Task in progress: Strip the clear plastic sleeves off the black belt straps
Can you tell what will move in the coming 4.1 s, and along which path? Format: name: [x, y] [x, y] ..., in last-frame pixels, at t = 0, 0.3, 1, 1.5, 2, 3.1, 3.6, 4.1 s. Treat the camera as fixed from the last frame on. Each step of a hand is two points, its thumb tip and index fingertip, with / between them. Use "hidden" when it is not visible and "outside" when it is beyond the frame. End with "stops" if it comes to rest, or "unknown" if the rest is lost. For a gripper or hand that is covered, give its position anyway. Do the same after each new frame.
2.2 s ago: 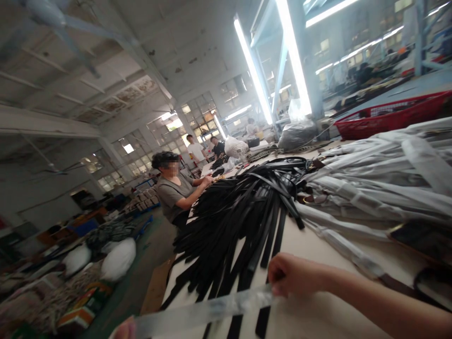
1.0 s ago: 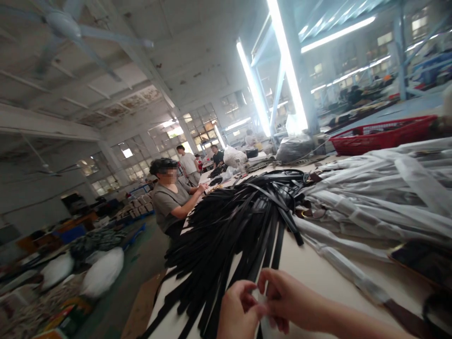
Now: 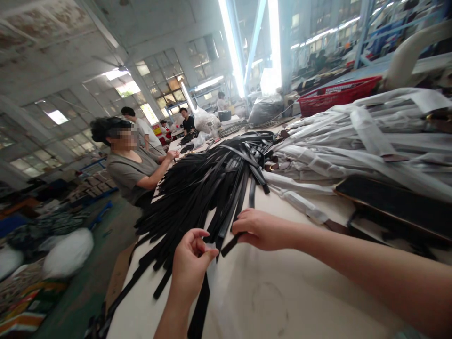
clear plastic sleeve: [216, 297] [218, 285] [220, 281] [228, 277] [232, 286] [233, 310] [239, 286] [235, 310]
black belt strap: [247, 217] [256, 199] [253, 208] [258, 224] [257, 235] [252, 262] [263, 263] [241, 308]
left hand: [216, 248]/[207, 235] [220, 251]/[213, 233] [224, 250]/[220, 233] [233, 256]/[227, 244] [238, 254]/[228, 244] [242, 250]/[229, 238] stops
right hand: [239, 242]/[239, 243] [235, 231]/[238, 237] [237, 241]/[243, 244] [237, 236]/[245, 237] [237, 240]/[242, 242] [242, 220]/[250, 226] [239, 234]/[248, 237] [237, 240]/[244, 243]

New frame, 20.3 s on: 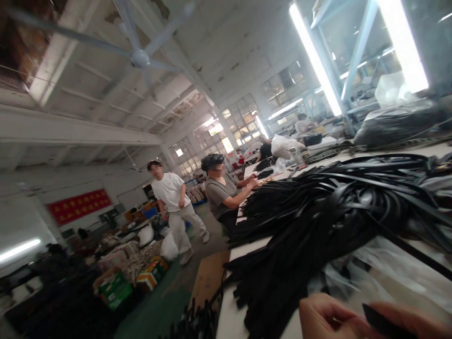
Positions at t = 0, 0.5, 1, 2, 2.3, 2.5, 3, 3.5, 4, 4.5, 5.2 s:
black belt strap: hidden hidden [447, 275] [443, 261] outside outside outside outside outside [451, 265] outside
clear plastic sleeve: hidden [363, 328] outside outside outside outside outside outside outside outside outside

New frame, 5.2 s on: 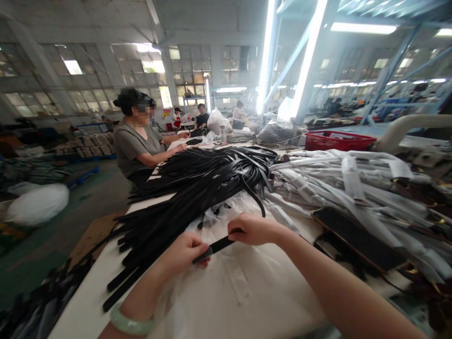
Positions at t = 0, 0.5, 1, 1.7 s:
black belt strap: [258, 205] [251, 201] [242, 204] [231, 215]
clear plastic sleeve: [185, 287] [184, 293] [184, 297] [191, 301]
left hand: [213, 247]/[212, 263] [222, 248]/[218, 262] [221, 244]/[218, 258] [223, 251]/[221, 263]
right hand: [230, 239]/[232, 243] [230, 228]/[239, 236] [226, 225]/[234, 232] [218, 237]/[225, 243]

